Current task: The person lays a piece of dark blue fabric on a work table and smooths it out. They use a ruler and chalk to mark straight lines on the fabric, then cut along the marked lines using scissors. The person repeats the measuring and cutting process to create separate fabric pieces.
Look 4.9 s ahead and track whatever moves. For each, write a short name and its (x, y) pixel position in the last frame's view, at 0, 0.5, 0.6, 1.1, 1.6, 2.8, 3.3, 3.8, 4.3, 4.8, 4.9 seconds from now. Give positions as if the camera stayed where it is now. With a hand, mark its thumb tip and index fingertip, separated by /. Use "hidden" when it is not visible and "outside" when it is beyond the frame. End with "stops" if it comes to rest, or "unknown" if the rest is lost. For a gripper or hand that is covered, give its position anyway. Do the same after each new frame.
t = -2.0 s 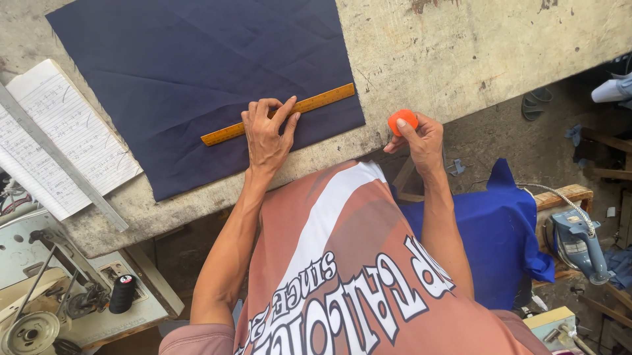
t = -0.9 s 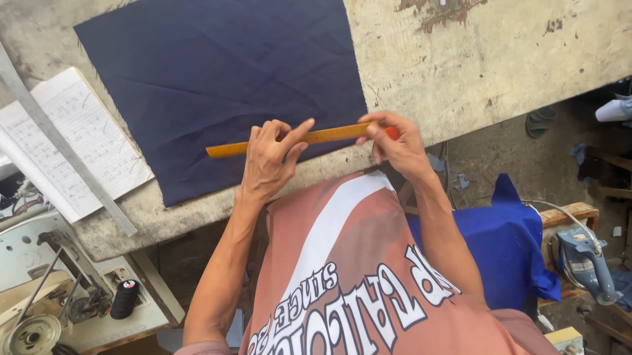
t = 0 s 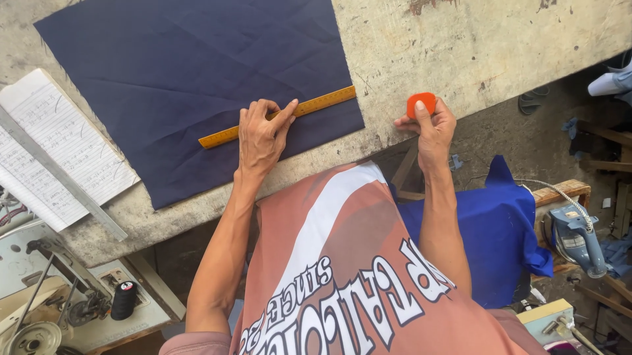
orange wooden ruler: (278, 116) (277, 119) (276, 117) (276, 119) (275, 119) (255, 54) (255, 56) (251, 57) (240, 63) (256, 101) (272, 77)
red-orange tailor's chalk: (422, 106) (350, 115) (345, 108) (340, 109) (363, 87) (402, 93) (329, 45) (320, 42) (359, 18) (320, 162) (332, 160)
left hand: (291, 114)/(297, 105) (291, 114)/(298, 105) (291, 114)/(298, 104) (290, 115)/(297, 104) (290, 113)/(296, 105) (269, 50)/(273, 32) (268, 52)/(275, 34) (266, 52)/(273, 35) (255, 59)/(255, 42) (265, 104)/(247, 88) (284, 89)/(267, 73)
right hand: (418, 103)/(412, 107) (346, 113)/(354, 124) (340, 110)/(351, 121) (337, 110)/(346, 118) (360, 85)/(363, 99) (400, 87)/(403, 105) (328, 42)/(339, 59) (319, 38)/(329, 52) (346, 27)/(344, 40) (302, 166)/(300, 153) (310, 165)/(312, 153)

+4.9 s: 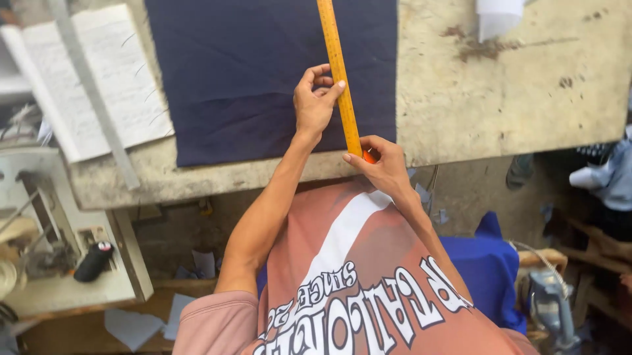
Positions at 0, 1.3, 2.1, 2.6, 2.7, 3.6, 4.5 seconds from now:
orange wooden ruler: (338, 69) (369, 62) (372, 64) (373, 66) stops
red-orange tailor's chalk: (368, 156) (392, 155) stops
left hand: (342, 83)/(331, 67) (369, 79)/(368, 46) (374, 88)/(370, 46) (376, 113)/(371, 47) stops
right hand: (347, 155)/(352, 146) (374, 146)/(386, 150) (373, 147)/(384, 149) (376, 144)/(383, 145) stops

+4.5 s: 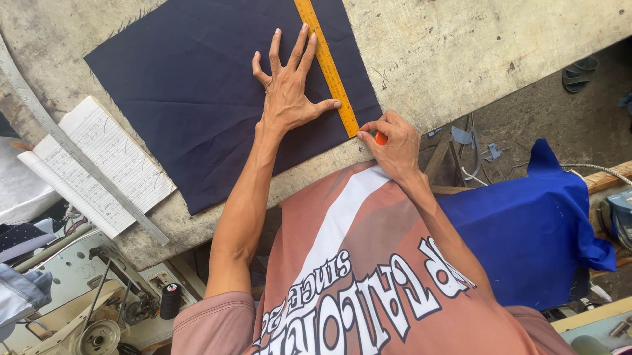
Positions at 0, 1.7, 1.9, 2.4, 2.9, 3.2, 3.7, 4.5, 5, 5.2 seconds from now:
orange wooden ruler: (325, 61) (329, 56) (326, 50) (322, 54) (317, 41) (198, 97) (135, 150) (104, 202) (120, 208) (120, 208)
red-orange tailor's chalk: (380, 138) outside (343, 67) (311, 104) (279, 139) (261, 160) hidden hidden (192, 320) (189, 315)
left hand: (346, 106)/(315, 36) (341, 106)/(310, 38) (338, 105)/(308, 36) (337, 91)/(323, 62) (280, 190)/(276, 183) (229, 248)/(227, 242) (197, 333)/(192, 329) outside (123, 348)/outside (127, 344)/(127, 348)
right hand: (359, 132)/(364, 131) outside (334, 67)/(336, 68) (404, 103)/(397, 110) (322, 127)/(337, 126) (216, 201)/(231, 202) (143, 242)/(159, 238) (143, 299)/(125, 305) (180, 347)/(173, 350) (181, 352)/(171, 350)

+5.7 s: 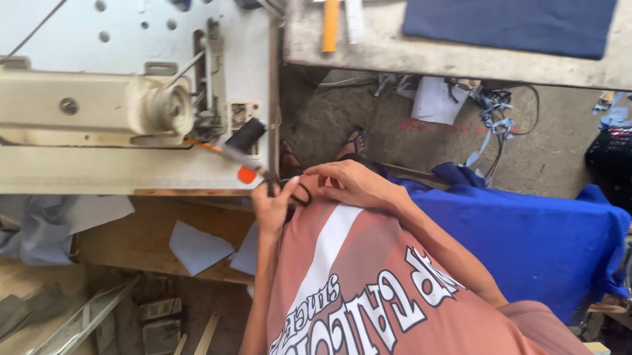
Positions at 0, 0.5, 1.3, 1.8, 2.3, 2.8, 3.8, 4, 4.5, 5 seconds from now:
dark blue fabric piece: (512, 22) (512, 22) (512, 22) outside outside stops
black-handled scissors: (267, 177) (562, 68) outside outside outside outside outside outside outside outside
left hand: (296, 179)/(281, 197) (486, 96)/(474, 123) outside outside (589, 27)/outside stops
right hand: (321, 192)/(309, 175) (463, 136)/(493, 93) (588, 135)/(589, 120) (607, 133)/(589, 119) (592, 119)/(589, 100) (581, 108)/(580, 95) (590, 96)/(586, 85) (591, 90)/(588, 79) (599, 73)/(593, 65) (605, 58)/(600, 49)

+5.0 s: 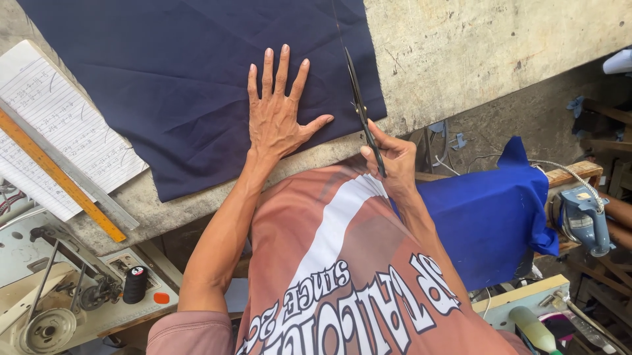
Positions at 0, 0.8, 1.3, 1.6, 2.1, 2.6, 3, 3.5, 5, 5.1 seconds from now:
black-handled scissors: (363, 112) (359, 95) (355, 80) (350, 68) (346, 54) (340, 35) (338, 18) (334, 5) outside outside
right hand: (362, 150)/(368, 122) (358, 133)/(365, 105) (354, 117)/(359, 90) (349, 107)/(355, 79) (345, 92)/(350, 65) (339, 75)/(344, 48) (337, 53)/(341, 30) (333, 36)/(337, 13) outside outside

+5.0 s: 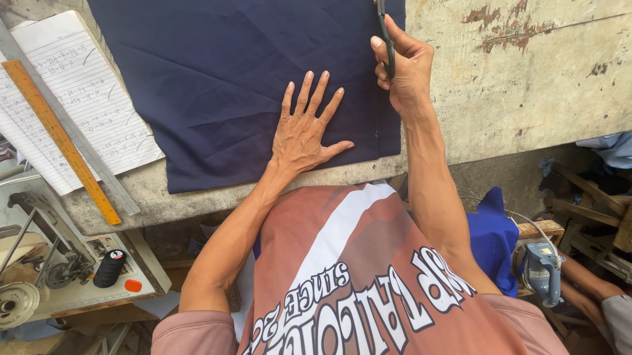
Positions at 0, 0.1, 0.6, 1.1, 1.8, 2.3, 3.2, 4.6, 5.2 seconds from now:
dark blue fabric piece: (257, 81) (257, 81) (257, 81) (257, 81) (257, 81) (257, 81) (325, 106) (273, 99) (273, 99)
orange wooden ruler: (62, 143) (62, 143) (62, 143) (62, 143) (62, 143) (62, 143) (62, 143) (62, 143) (78, 137)
black-handled scissors: (384, 25) (385, 23) (395, 13) (492, 99) (496, 93) (486, 92) (523, 104) (467, 110) (438, 100)
narrow dark blue fabric strip: hidden hidden (400, 91) (400, 91) (419, 85) (387, 199) hidden hidden hidden
left hand: (354, 143)/(344, 88) (354, 143)/(344, 88) (354, 146)/(344, 91) (352, 130)/(349, 68) (394, 164)/(404, 145) (346, 218)/(337, 214) (340, 197)/(318, 158) (258, 222)/(241, 220) (91, 196)/(78, 199)
right hand: (374, 39)/(382, 15) (375, 37)/(382, 13) (386, 44)/(398, 14) (461, 122)/(494, 109) (466, 121)/(498, 105) (468, 130)/(496, 103) (494, 132)/(529, 112) (462, 145)/(475, 122) (432, 138)/(442, 119)

